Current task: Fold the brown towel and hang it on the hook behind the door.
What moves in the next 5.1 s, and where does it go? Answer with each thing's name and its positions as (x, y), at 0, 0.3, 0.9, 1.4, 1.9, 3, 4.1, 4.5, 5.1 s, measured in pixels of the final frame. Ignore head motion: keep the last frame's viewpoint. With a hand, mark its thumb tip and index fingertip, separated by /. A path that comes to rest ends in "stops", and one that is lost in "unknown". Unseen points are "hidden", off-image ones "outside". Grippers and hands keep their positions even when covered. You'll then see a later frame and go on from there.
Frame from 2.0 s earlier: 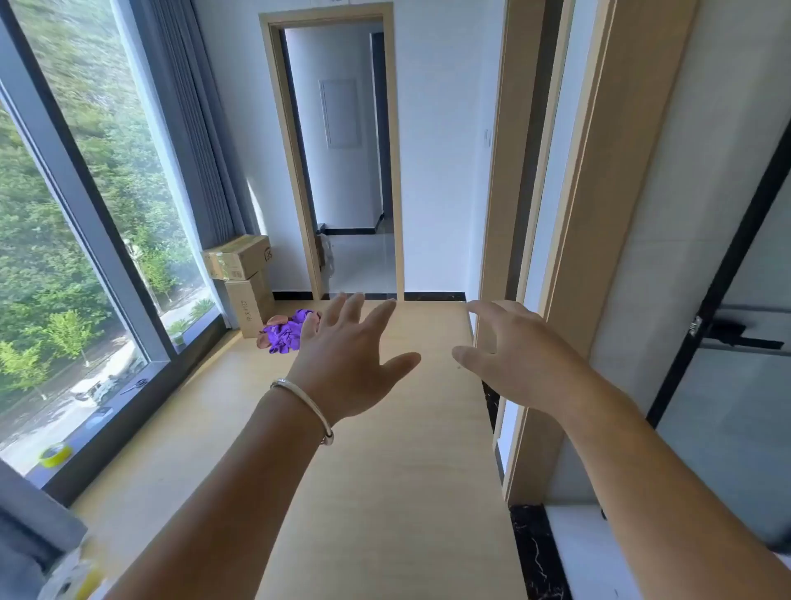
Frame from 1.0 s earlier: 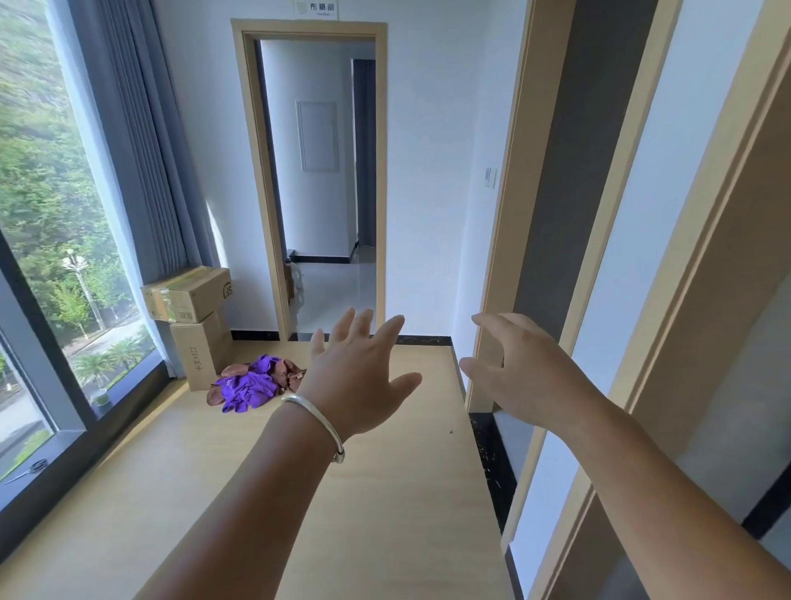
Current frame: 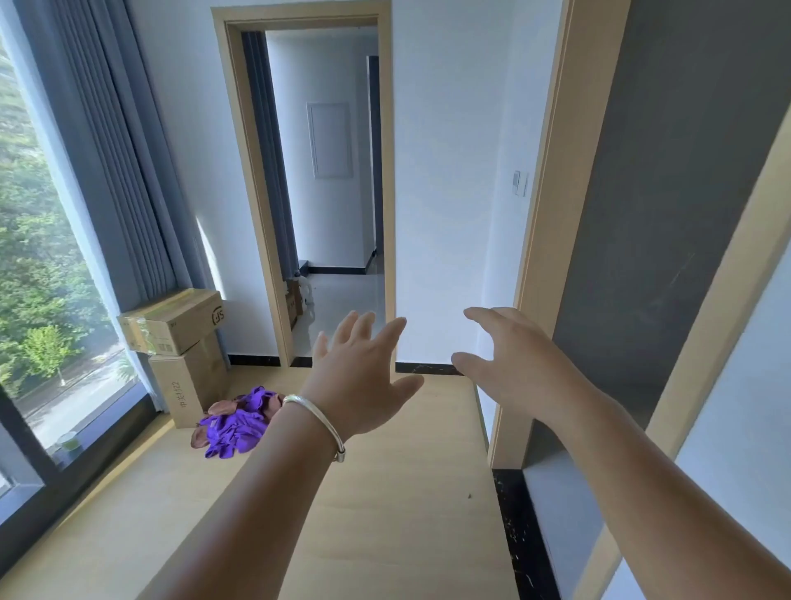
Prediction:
left hand: (421, 369)/(403, 311) (392, 302)/(380, 262) (387, 262)/(374, 235) (420, 231)/(408, 208) (423, 226)/(413, 209) (342, 213)/(328, 204) (253, 312)/(236, 316) (256, 358)/(243, 365) (237, 413)/(226, 411)
right hand: (455, 349)/(464, 301) (431, 294)/(443, 261) (415, 261)/(422, 238) (446, 232)/(451, 213) (442, 225)/(446, 211) (356, 208)/(352, 199) (260, 303)/(248, 303) (258, 350)/(246, 353) (245, 400)/(234, 400)

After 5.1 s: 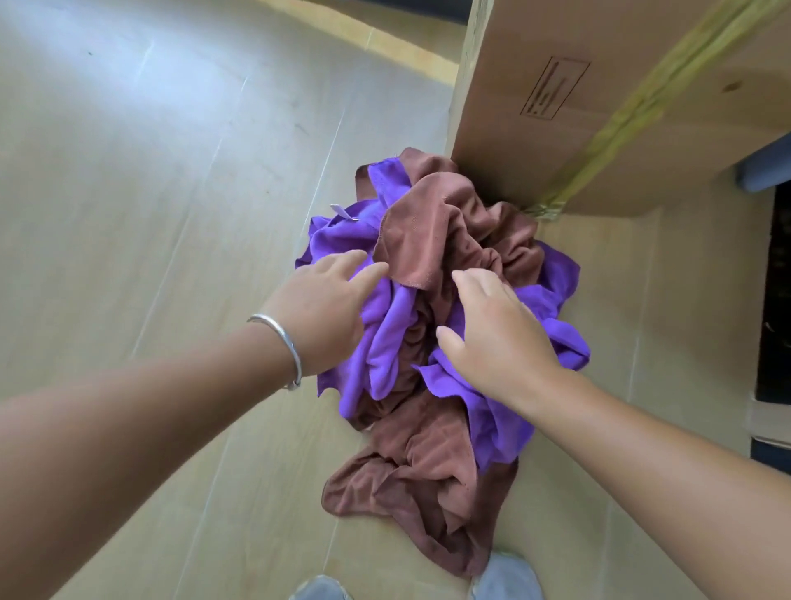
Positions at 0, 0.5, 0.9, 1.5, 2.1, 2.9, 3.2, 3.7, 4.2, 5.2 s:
brown towel: (454, 231) (445, 214) (409, 156) hidden hidden hidden hidden outside outside outside
left hand: (358, 306)/(382, 253) (389, 225)/(394, 234) outside unknown
right hand: (441, 328)/(456, 272) (426, 251)/(428, 250) (480, 136)/(451, 129) unknown

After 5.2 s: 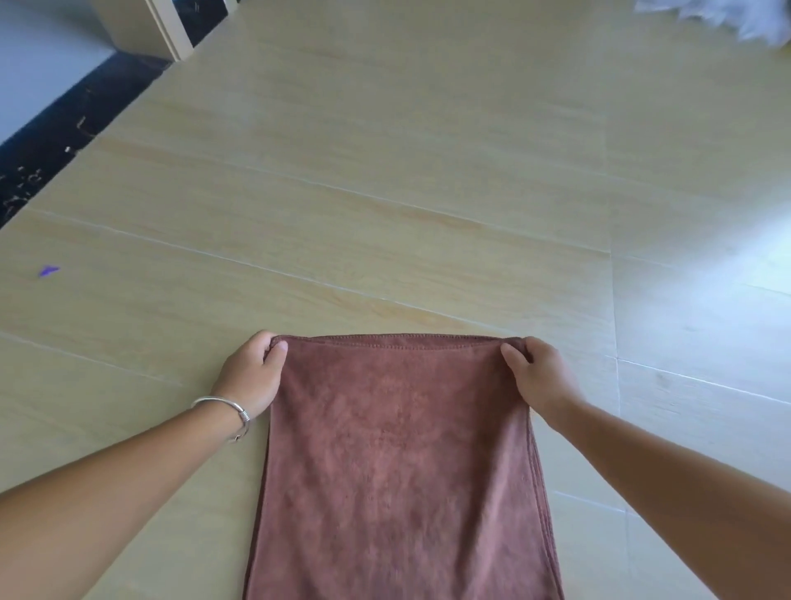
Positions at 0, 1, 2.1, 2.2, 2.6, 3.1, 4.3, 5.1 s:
brown towel: (402, 464) (408, 391) (408, 391) (408, 391) (408, 381) (474, 475) hidden hidden
left hand: (281, 342)/(275, 362) (366, 470)/(358, 399) (328, 509)/(349, 477) (321, 503)/(347, 470) (306, 473)/(331, 460) (331, 504)/(318, 449) unknown
right hand: (508, 345)/(517, 368) (431, 459)/(433, 403) (498, 491)/(472, 454) (496, 490)/(471, 452) (483, 500)/(479, 462) (768, 451)/(723, 469) unknown

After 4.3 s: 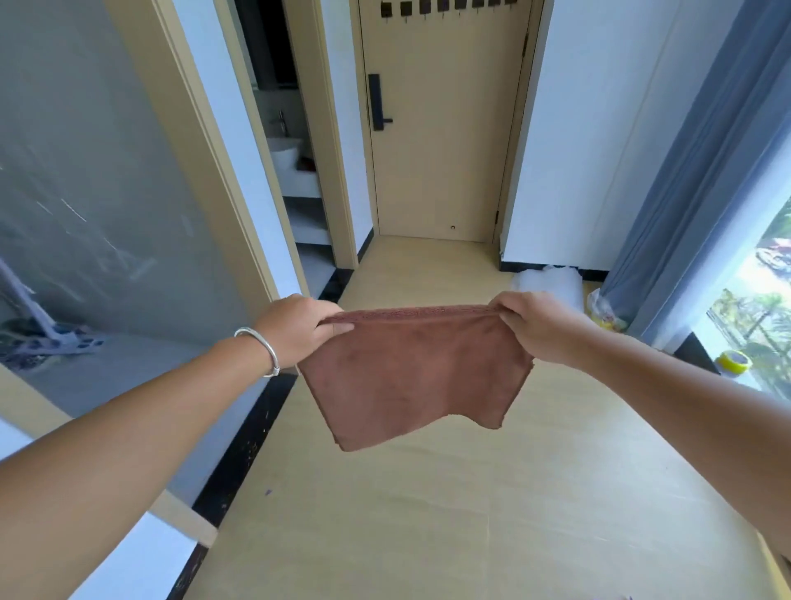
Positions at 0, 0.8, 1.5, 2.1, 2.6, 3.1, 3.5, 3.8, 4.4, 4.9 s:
brown towel: (414, 369) (496, 272) (499, 219) (431, 151) (428, 146) (425, 124) (410, 118) (396, 103) (412, 98) (405, 90)
left hand: (349, 322)/(332, 341) (397, 106)/(386, 143) (416, 95)/(418, 106) (367, 53)/(360, 71) (374, 60)/(369, 75) (383, 54)/(376, 66) (365, 47)/(360, 56) (356, 47)/(352, 56) (378, 41)/(375, 47) (376, 44)/(373, 49)
right hand: (505, 307)/(487, 313) (665, 90)/(666, 120) (623, 58)/(618, 79) (511, 44)/(503, 56) (480, 47)/(481, 60) (473, 48)/(475, 58) (443, 39)/(447, 47) (429, 40)/(432, 50) (439, 37)/(442, 44) (430, 38)/(432, 44)

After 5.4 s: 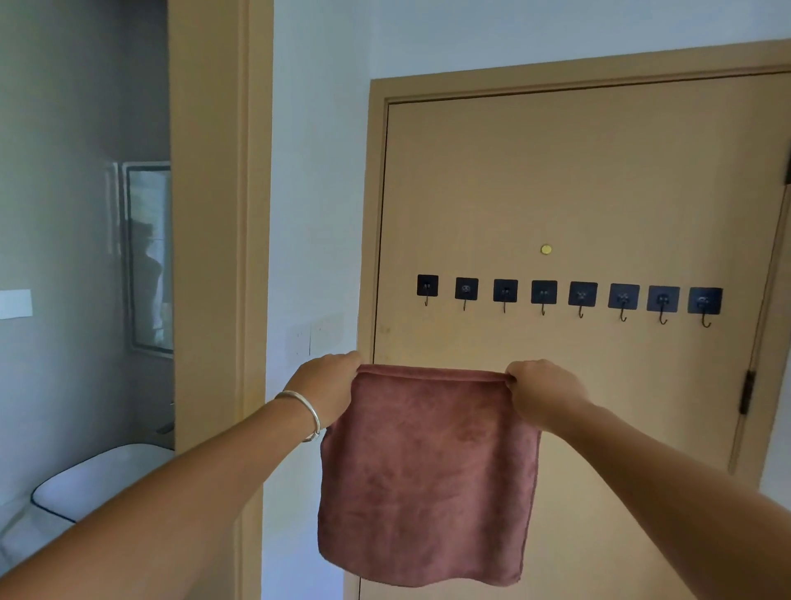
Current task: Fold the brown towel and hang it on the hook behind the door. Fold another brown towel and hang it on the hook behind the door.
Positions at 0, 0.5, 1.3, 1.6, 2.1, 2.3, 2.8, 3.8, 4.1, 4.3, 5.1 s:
brown towel: (428, 473) (401, 423) (418, 367) (417, 346) (419, 346) (420, 355) (417, 356) (424, 344) (424, 344) (424, 344) hidden
left hand: (340, 369)/(350, 374) (339, 349)/(366, 341) (389, 324)/(407, 315) (407, 311)/(398, 310) (394, 310)/(413, 295) (397, 323)/(413, 305) (402, 332)/(409, 317) (443, 380)/(443, 359) (482, 427)/(483, 409) (508, 465)/(515, 440) outside
right hand: (517, 376)/(512, 388) (472, 349)/(461, 357) (449, 331)/(433, 322) (451, 309)/(439, 298) (442, 310)/(440, 297) (437, 328)/(436, 311) (434, 343)/(433, 328) (465, 394)/(470, 375) (503, 441)/(517, 425) (521, 477)/(539, 464) outside

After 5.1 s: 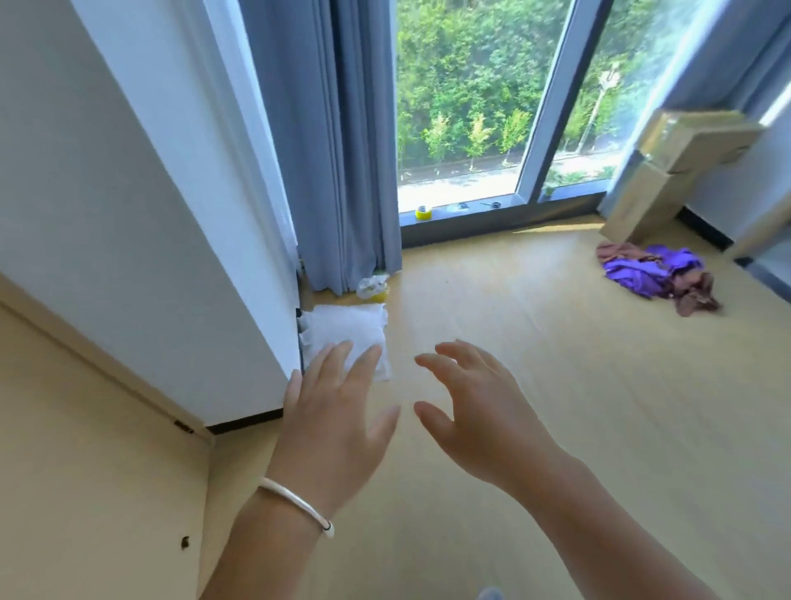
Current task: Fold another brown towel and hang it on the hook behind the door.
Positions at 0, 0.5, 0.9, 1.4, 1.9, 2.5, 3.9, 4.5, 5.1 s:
left hand: (399, 397)/(378, 335) outside outside outside outside outside outside outside outside
right hand: (414, 399)/(413, 345) outside outside outside outside outside outside outside outside

